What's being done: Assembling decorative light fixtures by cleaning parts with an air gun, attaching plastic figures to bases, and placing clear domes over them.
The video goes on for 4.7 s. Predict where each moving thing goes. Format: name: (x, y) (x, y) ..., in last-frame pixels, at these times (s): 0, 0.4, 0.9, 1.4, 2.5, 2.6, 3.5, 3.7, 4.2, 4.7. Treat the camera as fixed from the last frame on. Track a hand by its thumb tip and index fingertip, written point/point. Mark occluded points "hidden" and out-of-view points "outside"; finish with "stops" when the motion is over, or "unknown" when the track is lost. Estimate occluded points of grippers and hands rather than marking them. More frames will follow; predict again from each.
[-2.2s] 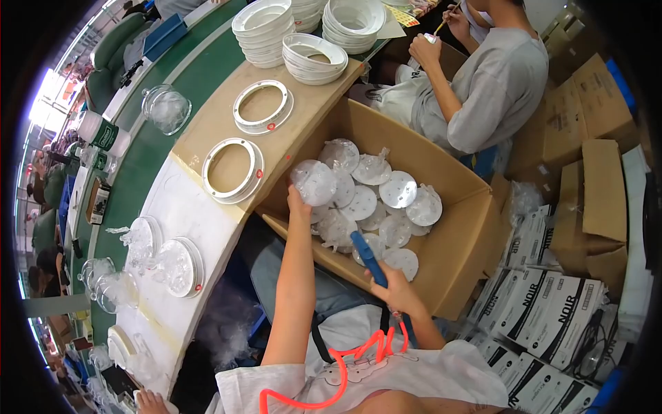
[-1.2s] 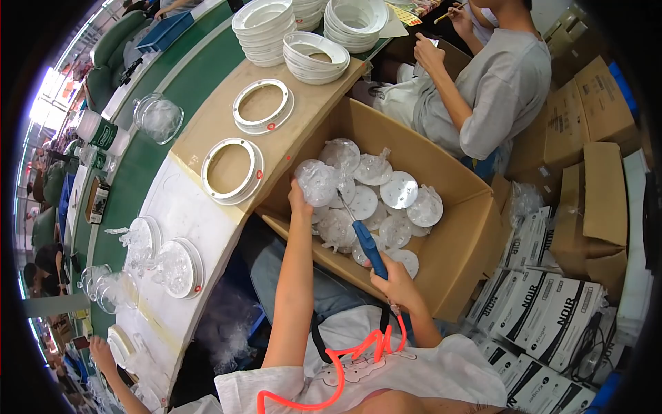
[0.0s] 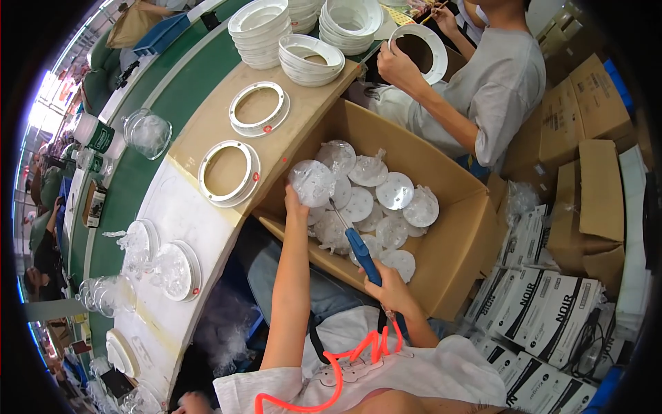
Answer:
blue air gun with coiled red hose: (361, 254) (372, 253) (346, 244) (338, 252) stops
clear plastic figure on white disc: (311, 183) (310, 181) (324, 175) (292, 163) (217, 146) (215, 155) (212, 185) stops
white ring base with red sticker: (229, 173) (229, 173) (229, 173) (229, 173) (234, 179) (234, 183) (230, 193) stops
left hand: (286, 176)/(302, 169) (283, 176)/(300, 171) (287, 162)/(313, 157) (253, 172)/(269, 154) (242, 206)/(229, 193) (240, 209)/(228, 199) (235, 220)/(194, 207) (236, 220)/(197, 206) unknown
right hand: (365, 285)/(363, 272) (369, 279)/(367, 270) (338, 237)/(353, 250) (324, 182)/(330, 169) (210, 107)/(217, 107) (202, 120)/(210, 120) (194, 160)/(205, 153) (195, 161)/(207, 152) (199, 163)/(210, 153) (198, 157)/(209, 148)

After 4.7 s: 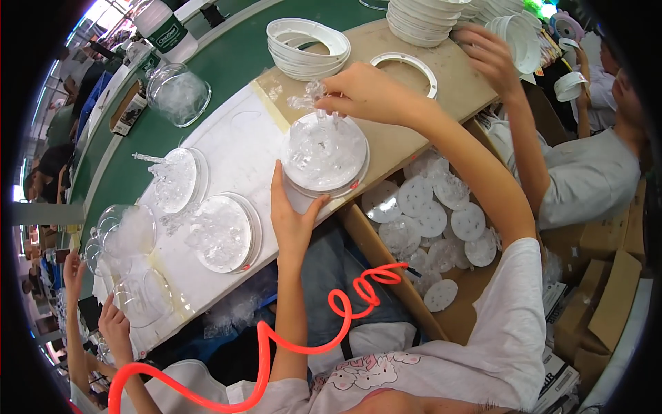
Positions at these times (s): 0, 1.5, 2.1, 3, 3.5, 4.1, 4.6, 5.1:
right hand: (320, 105)/(335, 100) (314, 113)/(320, 107) (310, 117)/(313, 105) (306, 121)/(311, 114) (295, 117)/(306, 109) (302, 121)/(313, 110) (307, 119)/(319, 110) (311, 121)/(319, 112)

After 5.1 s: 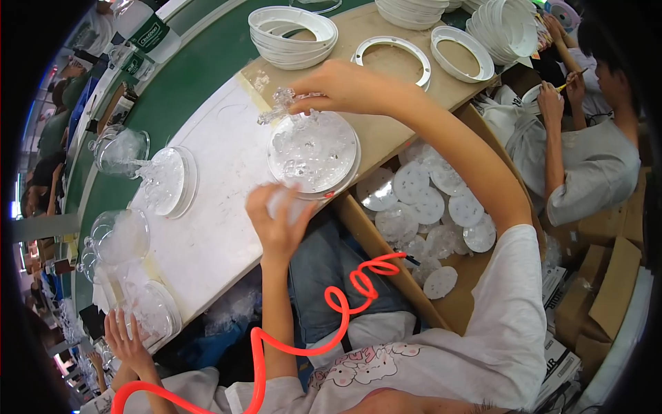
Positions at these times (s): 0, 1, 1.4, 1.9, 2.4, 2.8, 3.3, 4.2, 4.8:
clear plastic figure on white disc: (311, 149) (328, 134) (328, 136) (325, 138) (326, 138) (326, 138) (324, 138) (220, 214) (208, 242)
white ring base with red sticker: (316, 159) (330, 147) (329, 148) (328, 150) (329, 150) (329, 149) (327, 148) (228, 217) (219, 241)
left hand: (311, 204)/(290, 179) (326, 196)/(334, 178) (326, 195)/(333, 178) (312, 188)/(276, 150) (306, 185)/(287, 141) (305, 185)/(287, 142) (305, 187)/(303, 175) (251, 247)/(198, 230) (244, 262)/(193, 258)
right hand: (296, 112)/(305, 102) (370, 145)/(364, 98) (360, 157)/(364, 110) (368, 144)/(363, 114) (373, 122)/(359, 112) (375, 128)/(357, 112) (360, 162)/(369, 117) (262, 229)/(247, 171) (393, 94)/(395, 74)

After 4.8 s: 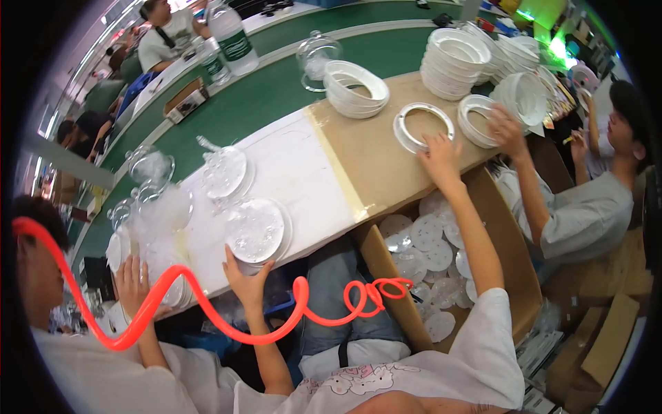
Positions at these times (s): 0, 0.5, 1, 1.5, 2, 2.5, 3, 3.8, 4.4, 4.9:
blue air gun with coiled red hose: (416, 297) (415, 296) (415, 294) (414, 292) (436, 304) (478, 291) (483, 299) (468, 311) (454, 300) (457, 291)
clear plastic figure on white disc: (253, 230) (231, 241) (229, 232) stops
white ring base with red sticker: (261, 234) (239, 245) (238, 238) stops
white ring base with red sticker: (424, 128) (357, 169) (347, 168) stops
clear plastic figure on white disc: (407, 267) (407, 267) (407, 267) (407, 267) (407, 267) (407, 267) (407, 267) (405, 269) (417, 237) (410, 232)
left hand: (272, 262)/(227, 245) (257, 269)/(214, 260) (245, 263)/(208, 259) (382, 284)/(392, 277) (421, 310)/(422, 315) (420, 233)/(410, 219) (449, 238)/(439, 231) (394, 280)/(388, 270) (405, 246)/(406, 237) (407, 237)/(413, 234)
right hand: (423, 152)/(426, 136) (349, 200)/(348, 186) (392, 219)/(393, 200) (407, 280)/(406, 291) (416, 305)/(413, 311) (443, 296)/(438, 282) (443, 309)/(438, 302) (432, 323)/(425, 318) (416, 321)/(410, 317) (422, 309)/(417, 310)

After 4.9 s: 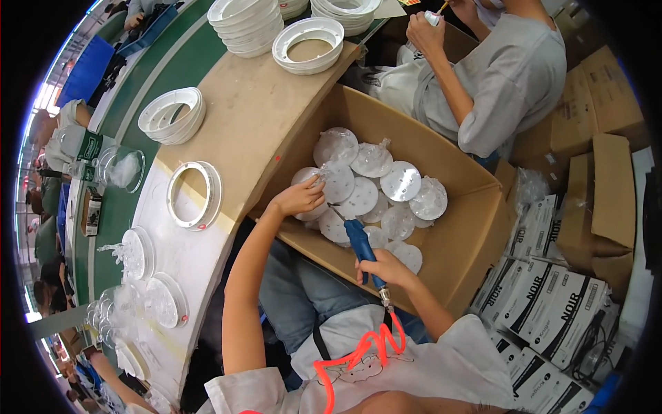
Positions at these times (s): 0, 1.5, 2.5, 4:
clear plastic figure on white disc: (308, 197) (333, 181) (321, 174) (314, 177)
left hand: (313, 201)/(317, 195) (341, 179)/(339, 172) (315, 166)/(310, 162) (311, 167)/(305, 162)

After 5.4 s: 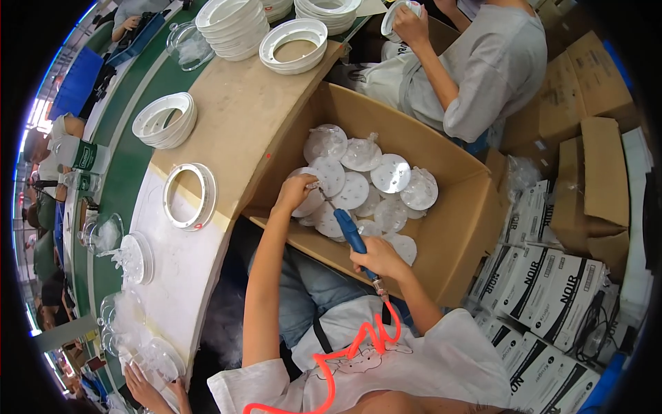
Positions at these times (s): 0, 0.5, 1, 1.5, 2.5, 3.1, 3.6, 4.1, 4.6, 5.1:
blue air gun with coiled red hose: (351, 234) (363, 231) (343, 244) (363, 242) hidden hidden hidden hidden hidden hidden
clear plastic figure on white disc: (304, 193) (307, 189) (306, 170) (317, 180) (261, 208) (181, 203) (184, 181) (180, 182) (176, 184) (182, 177)
left hand: (311, 188)/(316, 179) (315, 191)/(324, 187) (301, 175)/(309, 161) (311, 176)/(313, 167) (255, 188)/(243, 175) (164, 174)/(148, 172) (169, 219)/(156, 207) (167, 219)/(171, 212) (202, 252)/(205, 247) (219, 262)/(219, 263)
right hand: (352, 255)/(357, 258) (364, 252)/(367, 256) (351, 264)/(359, 260) (364, 262)/(369, 265) (311, 204)/(318, 176) (162, 193)/(156, 169) (166, 152)/(168, 145) (167, 147)/(168, 139) (163, 147)/(164, 140) (170, 140)/(169, 133)

